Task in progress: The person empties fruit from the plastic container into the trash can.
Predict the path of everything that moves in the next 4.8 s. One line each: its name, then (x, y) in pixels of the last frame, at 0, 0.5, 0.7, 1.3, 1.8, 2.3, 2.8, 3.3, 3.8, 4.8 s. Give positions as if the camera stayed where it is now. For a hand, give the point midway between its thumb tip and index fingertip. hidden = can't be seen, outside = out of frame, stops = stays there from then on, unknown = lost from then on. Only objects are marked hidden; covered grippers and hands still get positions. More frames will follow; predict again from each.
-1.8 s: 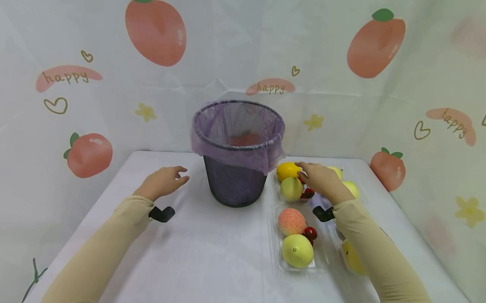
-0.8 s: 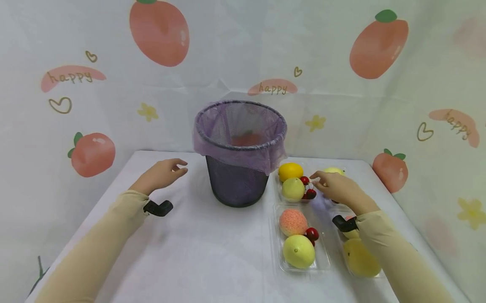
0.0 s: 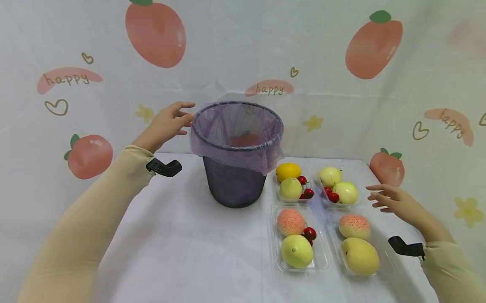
clear plastic container: (363, 245) (363, 245) (363, 245) (363, 245) (363, 245) (353, 244) (351, 241) (350, 240) (348, 239) (334, 207)
pink and yellow peach: (355, 227) (355, 227) (355, 227) (355, 227) (355, 227) (353, 227) (353, 227) (352, 225) (351, 225) (348, 196)
large yellow peach: (361, 257) (361, 257) (361, 257) (361, 257) (361, 257) (358, 257) (357, 256) (355, 255) (353, 254) (348, 226)
left hand: (191, 108) (201, 114) (201, 116) stops
right hand: (368, 194) (377, 212) (375, 220) (375, 231) (375, 233) (376, 233) (376, 240) (376, 230) (376, 233) (375, 205)

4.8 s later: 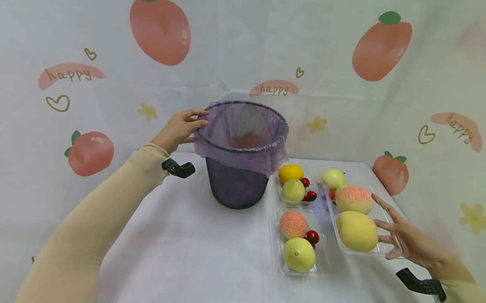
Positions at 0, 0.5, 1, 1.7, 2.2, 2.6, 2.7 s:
clear plastic container: (361, 220) (359, 190) (344, 158) (309, 120) (291, 102) (281, 99) (279, 99)
pink and yellow peach: (354, 199) (351, 167) (341, 136) (314, 100) (297, 86) (286, 82) (284, 82)
large yellow peach: (357, 231) (350, 193) (335, 158) (298, 121) (280, 108) (273, 107) (272, 108)
right hand: (380, 209) (377, 181) (364, 148) (333, 104) (314, 89) (305, 81) (302, 81)

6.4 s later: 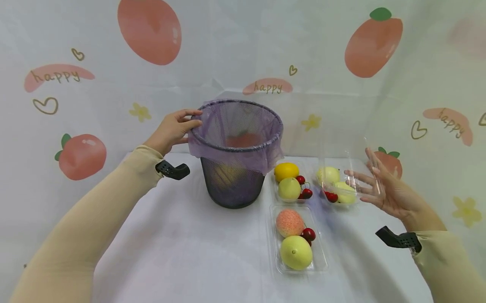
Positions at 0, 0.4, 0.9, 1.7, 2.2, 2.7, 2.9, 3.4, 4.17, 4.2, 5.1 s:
clear plastic container: (349, 170) (355, 197) (366, 230) (364, 245) (364, 246) (362, 247) (362, 247) (358, 250) stops
right hand: (370, 158) (376, 188) (387, 225) (384, 239) (384, 238) (382, 242) (382, 244) (381, 242) (366, 191) (362, 191) (316, 215)

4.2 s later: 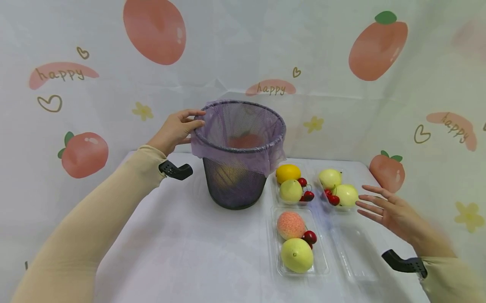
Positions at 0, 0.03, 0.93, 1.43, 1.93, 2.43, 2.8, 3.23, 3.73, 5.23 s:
clear plastic container: (299, 242) (299, 242) (299, 242) (299, 242) (300, 242) (300, 242) (298, 241) (294, 241) (296, 244) (331, 139)
pink speckled peach: (291, 225) (291, 225) (291, 225) (291, 225) (291, 225) (291, 226) (286, 224) (284, 223) (283, 226) (317, 122)
yellow-green pear: (297, 255) (297, 255) (297, 255) (297, 255) (297, 255) (297, 255) (291, 254) (288, 254) (290, 259) (319, 148)
bunch of red cherries: (309, 239) (309, 239) (309, 239) (309, 239) (309, 240) (309, 240) (305, 237) (303, 235) (303, 236) (343, 137)
right hand: (368, 194) (364, 194) (318, 217) (313, 227) (313, 231) (312, 230) (310, 223) (308, 222) (310, 222) (351, 123)

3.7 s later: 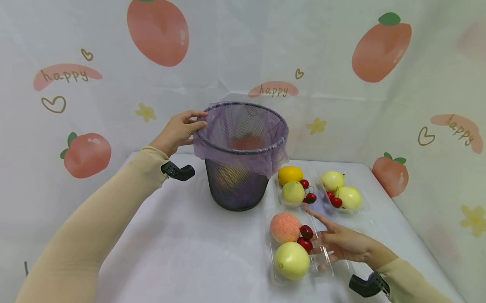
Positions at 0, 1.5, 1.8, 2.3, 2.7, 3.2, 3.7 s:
clear plastic container: (298, 246) (335, 141) (325, 121) (307, 105) (296, 98) (289, 97) (285, 96)
pink speckled peach: (286, 228) (320, 123) (316, 99) (302, 88) (294, 81) (291, 81) (288, 80)
yellow-green pear: (292, 261) (322, 149) (313, 123) (295, 113) (286, 108) (281, 110) (278, 111)
bunch of red cherries: (305, 238) (347, 138) (341, 114) (322, 99) (311, 91) (302, 88) (295, 92)
right hand: (312, 225) (354, 125) (350, 97) (330, 79) (320, 72) (310, 70) (304, 69)

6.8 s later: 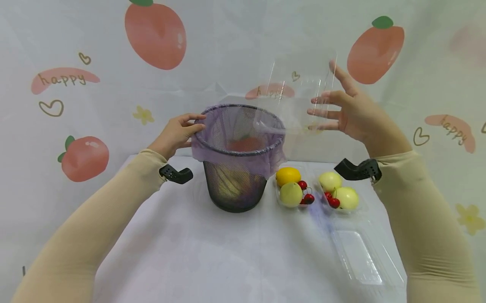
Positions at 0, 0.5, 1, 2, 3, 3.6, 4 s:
clear plastic container: (295, 94) (312, 135) (311, 184) (292, 248) (289, 254) stops
right hand: (326, 73) (339, 118) (332, 170) (302, 229) (301, 236) stops

